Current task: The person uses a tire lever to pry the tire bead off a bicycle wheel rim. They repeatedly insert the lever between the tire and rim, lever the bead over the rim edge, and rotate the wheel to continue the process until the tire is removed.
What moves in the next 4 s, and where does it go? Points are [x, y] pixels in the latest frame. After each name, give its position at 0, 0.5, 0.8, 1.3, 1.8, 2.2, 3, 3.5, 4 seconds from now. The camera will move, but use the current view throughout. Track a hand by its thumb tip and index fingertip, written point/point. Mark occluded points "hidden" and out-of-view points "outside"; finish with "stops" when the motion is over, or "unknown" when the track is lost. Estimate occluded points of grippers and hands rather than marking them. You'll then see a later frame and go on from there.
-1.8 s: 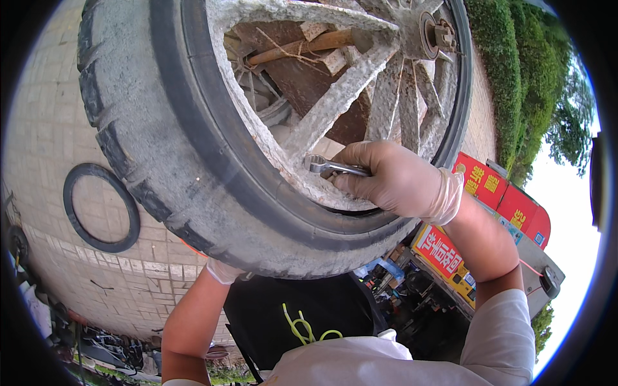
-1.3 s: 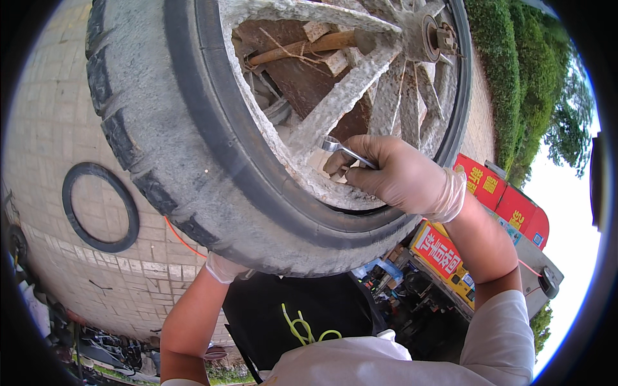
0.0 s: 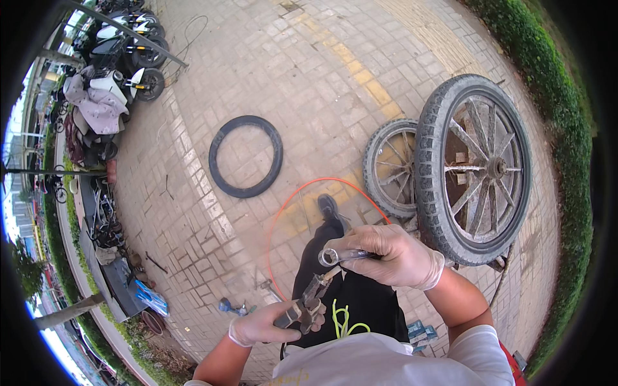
silver wrench: [348, 256] [205, 309] [145, 308] [107, 283] [102, 294] [104, 306] [108, 327] [110, 309] [128, 304]
dark-handled pliers: [309, 297] [242, 332] [189, 331] [146, 304] [125, 305] [119, 317] [121, 333] [121, 326] [137, 324]
left hand: [300, 339]/[320, 311] [244, 362]/[253, 337] [193, 356]/[199, 334] [149, 324]/[152, 307] [124, 314]/[127, 304] [119, 325]/[121, 317] [121, 341]/[121, 336] [120, 332]/[122, 326] [135, 321]/[136, 320]
right hand: [348, 267]/[331, 250] [212, 315]/[193, 309] [149, 311]/[141, 308] [108, 285]/[109, 286] [101, 298]/[107, 297] [106, 310]/[108, 310] [109, 329]/[111, 329] [110, 312]/[113, 312] [129, 307]/[131, 309]

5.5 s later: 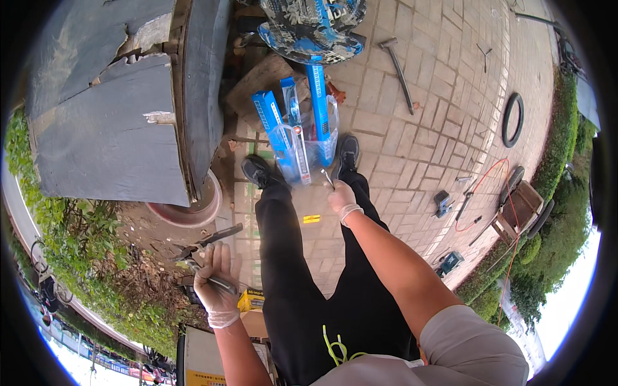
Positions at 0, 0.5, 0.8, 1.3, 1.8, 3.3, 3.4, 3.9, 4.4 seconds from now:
silver wrench: [329, 180] [314, 188] [315, 209] [337, 156] hidden [337, 159] [348, 159] [429, 193] [479, 362]
dark-handled pliers: [204, 262] [281, 221] [279, 189] [275, 185] [285, 175] [278, 171] [277, 168] [318, 209] hidden
plastic-wrapped black inner tube: hidden hidden hidden hidden hidden [326, 158] [329, 152] [399, 172] [470, 365]
clear plastic bag of long blue boxes: [297, 130] [297, 138] [303, 139] [305, 139] [300, 139] [308, 131] [308, 130] [393, 146] [393, 146]
left hand: [208, 270]/[209, 245] [290, 219]/[292, 213] [286, 181]/[279, 179] [284, 180]/[280, 177] [302, 180]/[297, 177] [291, 172]/[288, 169] [291, 172]/[288, 169] [329, 220]/[330, 215] [462, 379]/[475, 321]
right hand: [323, 181]/[325, 182] [316, 190]/[312, 189] [325, 210]/[318, 208] [328, 161]/[323, 159] [307, 169]/[308, 177] [328, 169]/[338, 164] [334, 165]/[340, 162] [415, 209]/[412, 192] outside/[474, 362]

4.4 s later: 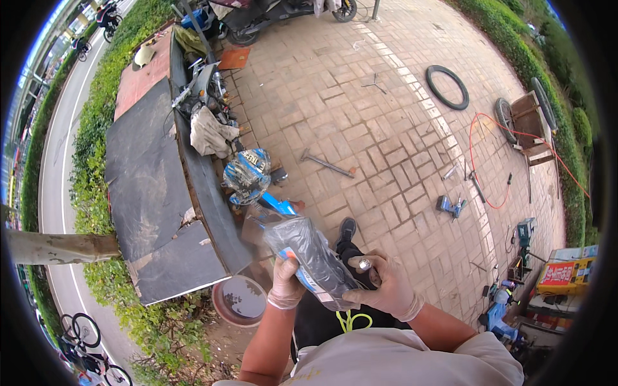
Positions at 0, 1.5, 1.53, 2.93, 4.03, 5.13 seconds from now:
silver wrench: [366, 266] [465, 203] [467, 203] [490, 150] [510, 181] [510, 181]
dark-handled pliers: hidden [505, 118] [504, 113] [523, 107] [522, 137] hidden
plastic-wrapped black inner tube: [309, 259] [510, 150] [510, 146] [521, 109] [531, 100] [533, 137]
left hand: [290, 262]/[301, 237] [512, 135]/[505, 137] [512, 131]/[506, 135] [523, 104]/[520, 111] [534, 96]/[529, 106] [528, 94]/[521, 101]
right hand: [344, 295]/[356, 268] [523, 157]/[517, 159] [523, 155]/[516, 157] [532, 111]/[527, 117] [525, 137]/[521, 141] [534, 136]/[535, 142]

